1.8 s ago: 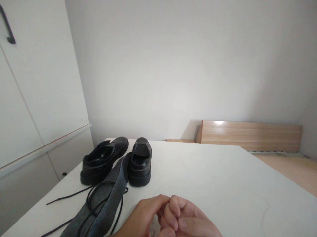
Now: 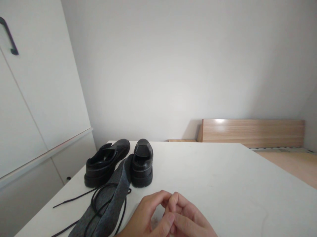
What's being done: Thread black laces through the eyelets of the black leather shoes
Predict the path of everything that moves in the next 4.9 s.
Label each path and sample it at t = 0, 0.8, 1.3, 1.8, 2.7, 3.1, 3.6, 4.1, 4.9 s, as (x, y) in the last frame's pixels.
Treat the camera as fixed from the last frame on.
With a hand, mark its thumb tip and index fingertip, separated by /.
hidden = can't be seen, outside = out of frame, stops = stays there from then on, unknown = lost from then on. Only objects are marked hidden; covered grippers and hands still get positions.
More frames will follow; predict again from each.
black leather shoe: (142, 163) (145, 158) (158, 175) (175, 198) (174, 202) stops
left hand: (174, 215)/(175, 214) (150, 178)/(152, 163) (164, 194)/(173, 192) unknown
right hand: (175, 215)/(176, 217) (178, 203)/(174, 211) (188, 196)/(187, 206) (185, 198)/(183, 207) (186, 203)/(182, 212) stops

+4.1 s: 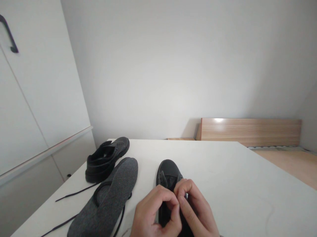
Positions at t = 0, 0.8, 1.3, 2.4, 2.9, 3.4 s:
black leather shoe: (171, 191) (171, 191) (171, 191) (187, 215) (187, 218) (181, 215)
gray felt insole: (114, 198) (114, 198) (114, 205) outside (231, 205) (204, 233)
left hand: (171, 203)/(177, 210) (161, 187)/(165, 193) (121, 177)/(125, 167) (184, 210)/(187, 184) (174, 166)/(176, 170) (171, 182)/(179, 171)
right hand: (182, 194)/(180, 204) (181, 195)/(178, 205) (177, 195)/(180, 207) (201, 200)/(206, 198) (217, 208)/(220, 208) outside

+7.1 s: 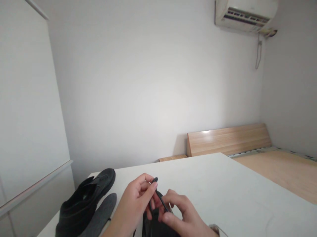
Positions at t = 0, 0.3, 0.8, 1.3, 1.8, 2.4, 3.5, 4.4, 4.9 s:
black leather shoe: (158, 227) (158, 227) (158, 227) (158, 227) (158, 227) (158, 227) (158, 227) (159, 213) (157, 215)
black shoelace: (159, 196) (166, 193) (165, 190) (149, 209) (137, 208) (151, 212) (155, 203) (159, 202) (160, 201)
left hand: (163, 182)/(159, 187) (170, 187)/(169, 193) (165, 205)/(165, 211) (99, 178)/(98, 170) (52, 188)/(62, 181) unknown
right hand: (162, 216)/(157, 213) (157, 205)/(161, 214) (170, 189)/(167, 202) (195, 163)/(199, 164) (214, 164)/(216, 157) (209, 159)/(208, 159) (171, 206)/(172, 214) (174, 226)/(160, 214) (171, 217)/(163, 217)

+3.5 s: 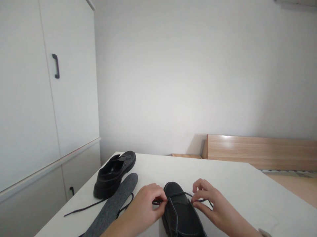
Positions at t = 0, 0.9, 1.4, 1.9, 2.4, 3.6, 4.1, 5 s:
black leather shoe: (181, 213) (181, 203) (179, 205) (190, 215) (180, 209) (185, 212) (183, 204) (178, 212)
black shoelace: (179, 194) (183, 194) (182, 193) (191, 188) (185, 194) hidden hidden (201, 187)
left hand: (164, 204)/(167, 209) (176, 207)/(175, 208) (171, 200)/(177, 208) (197, 191)/(185, 189) (173, 193)/(173, 194) (196, 212)/(195, 205) (195, 210)/(187, 180) (193, 119)/(189, 122)
right hand: (193, 202)/(193, 209) (196, 221)/(182, 205) (192, 212)/(184, 209) (197, 197)/(188, 188) (203, 196)/(198, 200) unknown

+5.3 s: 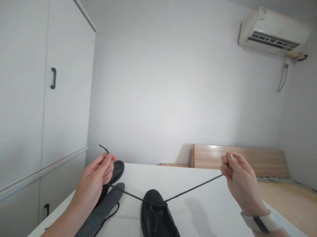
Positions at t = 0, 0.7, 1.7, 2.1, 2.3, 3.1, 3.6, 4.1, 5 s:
black leather shoe: (158, 217) (158, 217) (158, 217) (160, 209) stops
black shoelace: (158, 203) (159, 202) (162, 203) (164, 203) (165, 202) (174, 194) (170, 185) (167, 194) (165, 205)
left hand: (113, 154)/(115, 160) (127, 164)/(128, 167) (142, 218)/(145, 222) (146, 212)/(153, 213) unknown
right hand: (225, 152)/(228, 157) (189, 176)/(186, 178) (175, 209)/(174, 214) (172, 211)/(167, 211) unknown

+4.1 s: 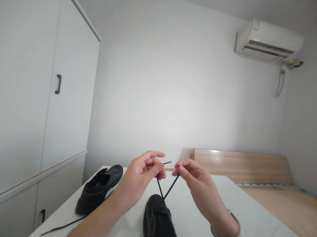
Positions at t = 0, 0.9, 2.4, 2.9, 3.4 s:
black leather shoe: (158, 219) (158, 219) (159, 215) (158, 205) (158, 199)
black shoelace: (163, 199) (163, 211) (163, 210) (162, 199) (162, 184)
left hand: (165, 163)/(164, 161) (144, 212)/(145, 218) unknown
right hand: (179, 164)/(177, 167) (179, 217)/(177, 222) (172, 233)/(167, 227) (167, 209)/(161, 214) (164, 163)/(162, 168)

